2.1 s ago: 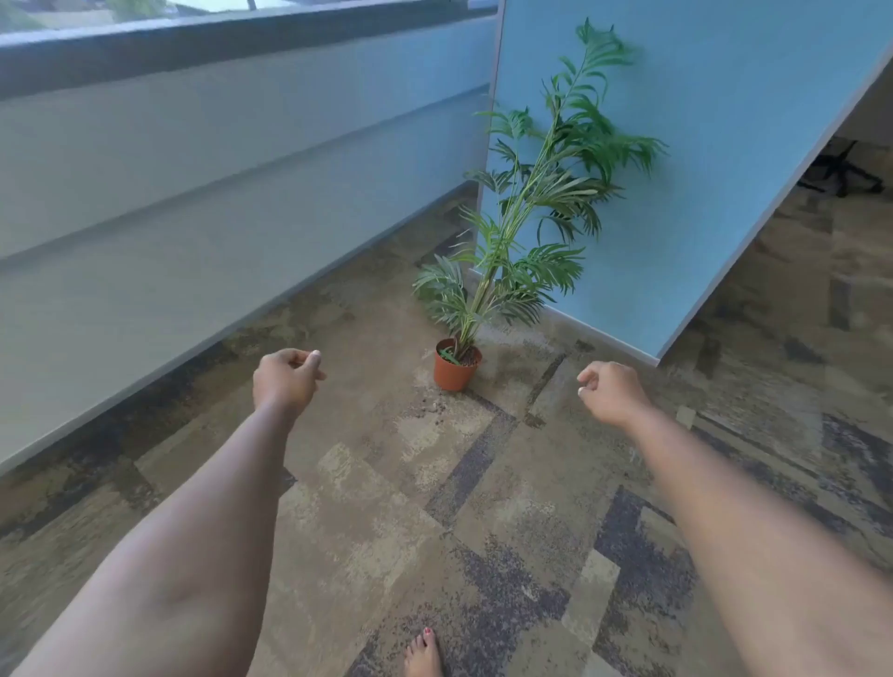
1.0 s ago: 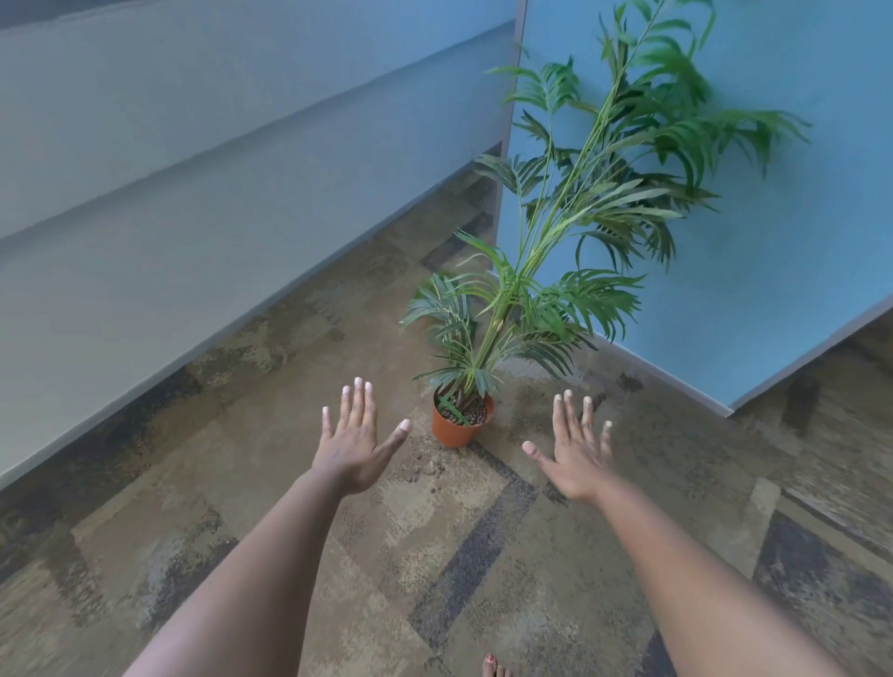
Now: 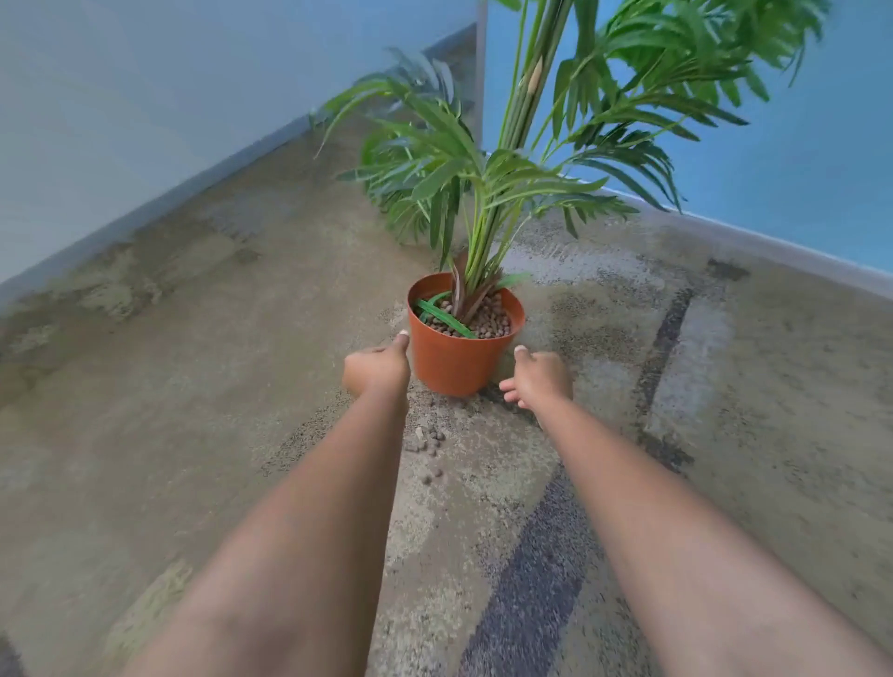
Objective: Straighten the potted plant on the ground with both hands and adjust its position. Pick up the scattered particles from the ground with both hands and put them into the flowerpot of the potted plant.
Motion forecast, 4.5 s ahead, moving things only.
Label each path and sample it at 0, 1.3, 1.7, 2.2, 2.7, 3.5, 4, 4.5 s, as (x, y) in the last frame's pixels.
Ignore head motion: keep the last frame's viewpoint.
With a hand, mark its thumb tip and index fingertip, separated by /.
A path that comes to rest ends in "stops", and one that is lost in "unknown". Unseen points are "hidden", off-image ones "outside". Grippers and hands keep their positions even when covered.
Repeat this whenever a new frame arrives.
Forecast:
palm plant in orange pot: (467, 307) (434, 318) (432, 317) (432, 321) (429, 314) (410, 310) stops
left hand: (406, 332)/(402, 354) (374, 321)/(372, 332) (385, 353)/(394, 352) (310, 386)/(311, 384) (404, 349)/(407, 345) (379, 392)/(386, 338) (362, 394)/(388, 333) (398, 462)/(387, 461)
right hand: (522, 342)/(512, 367) (441, 359)/(458, 356) (437, 357)/(481, 348) (485, 327)/(485, 324) (473, 337)/(473, 325) (446, 334)/(457, 330) (449, 402)/(452, 394) (460, 403)/(450, 399)

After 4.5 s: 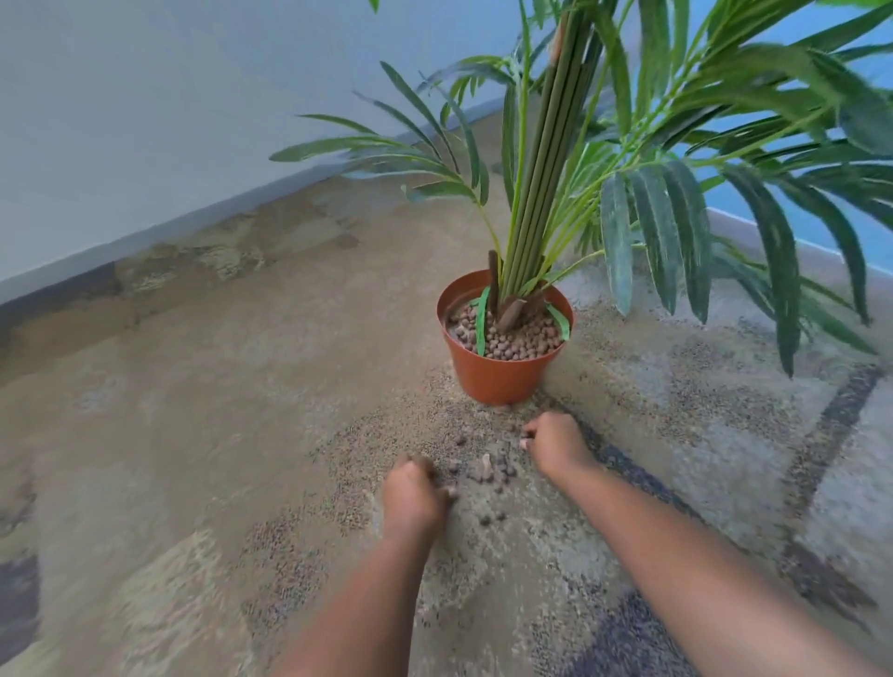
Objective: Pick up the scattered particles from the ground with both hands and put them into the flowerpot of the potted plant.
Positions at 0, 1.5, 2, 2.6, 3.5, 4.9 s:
left hand: (455, 489)/(442, 484) (478, 401)/(482, 401) (494, 341)/(475, 333) (461, 490)/(453, 471) (473, 337)/(470, 333) (460, 451)/(460, 442)
right hand: (540, 437)/(529, 430) (541, 346)/(541, 336) (527, 330)/(531, 325) (521, 465)/(514, 466) (505, 349)/(509, 337) (503, 466)/(500, 469)

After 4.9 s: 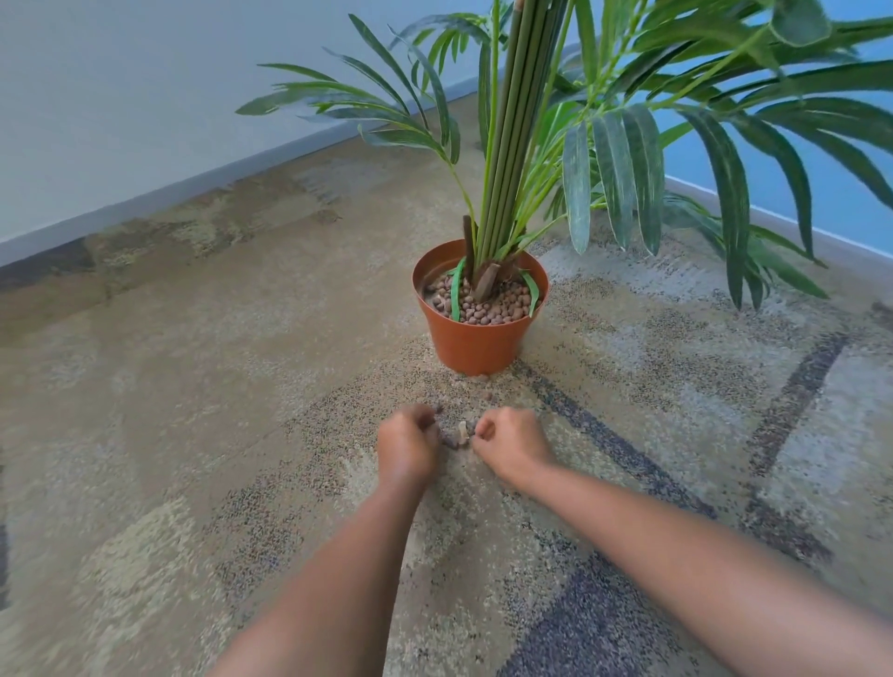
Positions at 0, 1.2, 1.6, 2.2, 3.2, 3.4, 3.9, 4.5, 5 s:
bunch of brown clay pebbles: (456, 441) (467, 433) (473, 438) (464, 325) hidden hidden hidden hidden hidden
left hand: (436, 417)/(437, 409) (459, 441)/(465, 443) (460, 442)/(463, 445) (437, 307)/(430, 300) (453, 433)/(446, 392) (452, 435)/(441, 391) (469, 436)/(465, 427) (428, 321)/(426, 310) (448, 310)/(454, 275)
right hand: (478, 431)/(475, 433) (475, 446)/(469, 431) (474, 442)/(484, 440) (494, 329)/(494, 313) (497, 417)/(467, 375) (490, 405)/(478, 393) (479, 409)/(484, 413) (524, 412)/(517, 413) (517, 437)/(515, 436)

